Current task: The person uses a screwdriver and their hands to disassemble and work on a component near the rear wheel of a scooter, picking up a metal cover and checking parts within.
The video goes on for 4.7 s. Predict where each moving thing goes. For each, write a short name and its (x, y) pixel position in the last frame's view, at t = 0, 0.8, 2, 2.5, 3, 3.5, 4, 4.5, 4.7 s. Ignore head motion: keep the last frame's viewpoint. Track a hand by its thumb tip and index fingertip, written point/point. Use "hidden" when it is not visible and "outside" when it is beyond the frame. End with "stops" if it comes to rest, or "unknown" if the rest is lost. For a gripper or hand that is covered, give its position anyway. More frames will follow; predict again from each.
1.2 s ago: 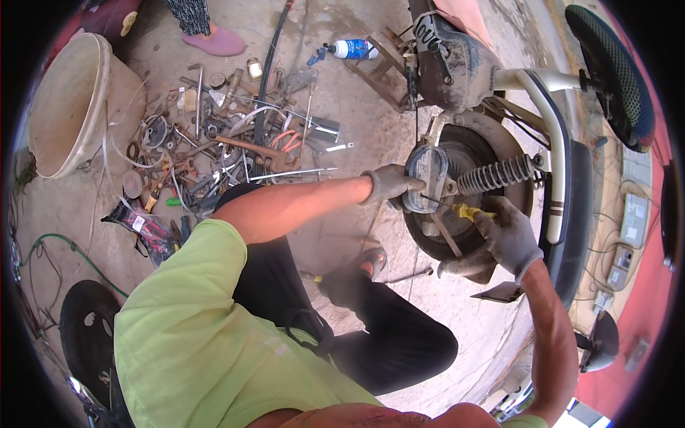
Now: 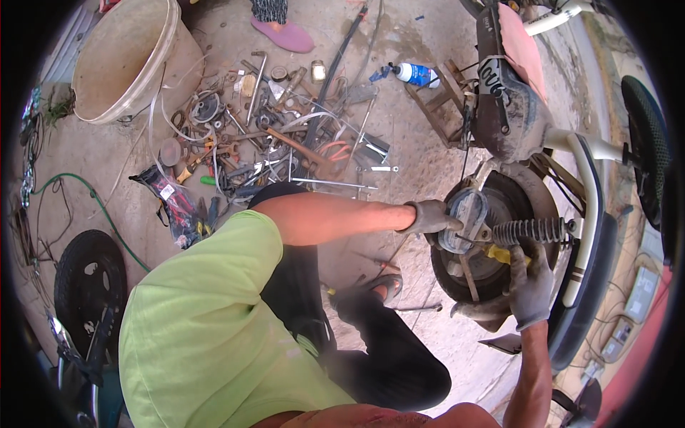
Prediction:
yellow-handled screwdriver: (490, 250) (488, 249) (488, 251) (488, 253) (488, 255) (485, 252) (480, 263) (449, 295) (390, 300)
left hand: (459, 227)/(451, 229) (457, 228)/(451, 233) (456, 227)/(449, 229) (457, 227)/(450, 230) (459, 226)/(452, 228) (459, 226)/(452, 233) (459, 215)/(454, 218) (462, 210)/(452, 213) (455, 188)/(447, 194)
right hand: (515, 257)/(526, 233) (516, 252)/(526, 238) (514, 258)/(532, 237) (512, 263)/(527, 243) (507, 275)/(519, 255) (506, 267)/(509, 261) (497, 282)/(501, 282) (457, 325)/(469, 313) (402, 319)/(411, 308)

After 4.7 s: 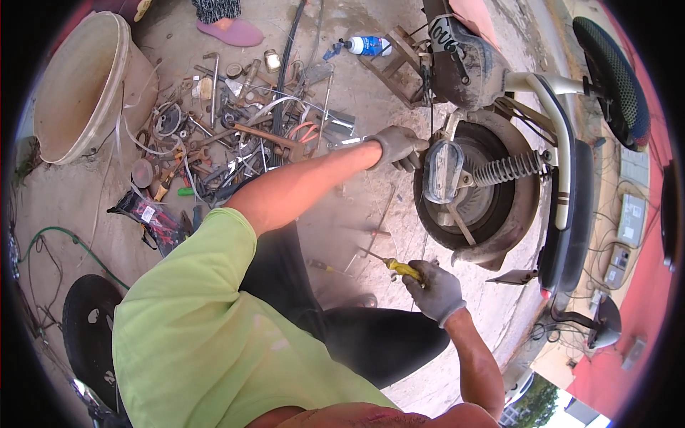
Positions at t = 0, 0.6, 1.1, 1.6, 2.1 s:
yellow-handled screwdriver: (390, 263) (322, 254) stops
yellow-handled pliers: hidden (275, 231) (287, 226) (289, 221) (330, 215)
left hand: (427, 143)/(421, 150) (314, 133)/(312, 136) (279, 236)/(280, 216) (285, 238)/(284, 218) (320, 240)/(331, 206)
right hand: (407, 277)/(412, 265) (403, 220)/(405, 204) (384, 238)/(382, 228) (392, 236)/(386, 226) (382, 240)/(376, 232)

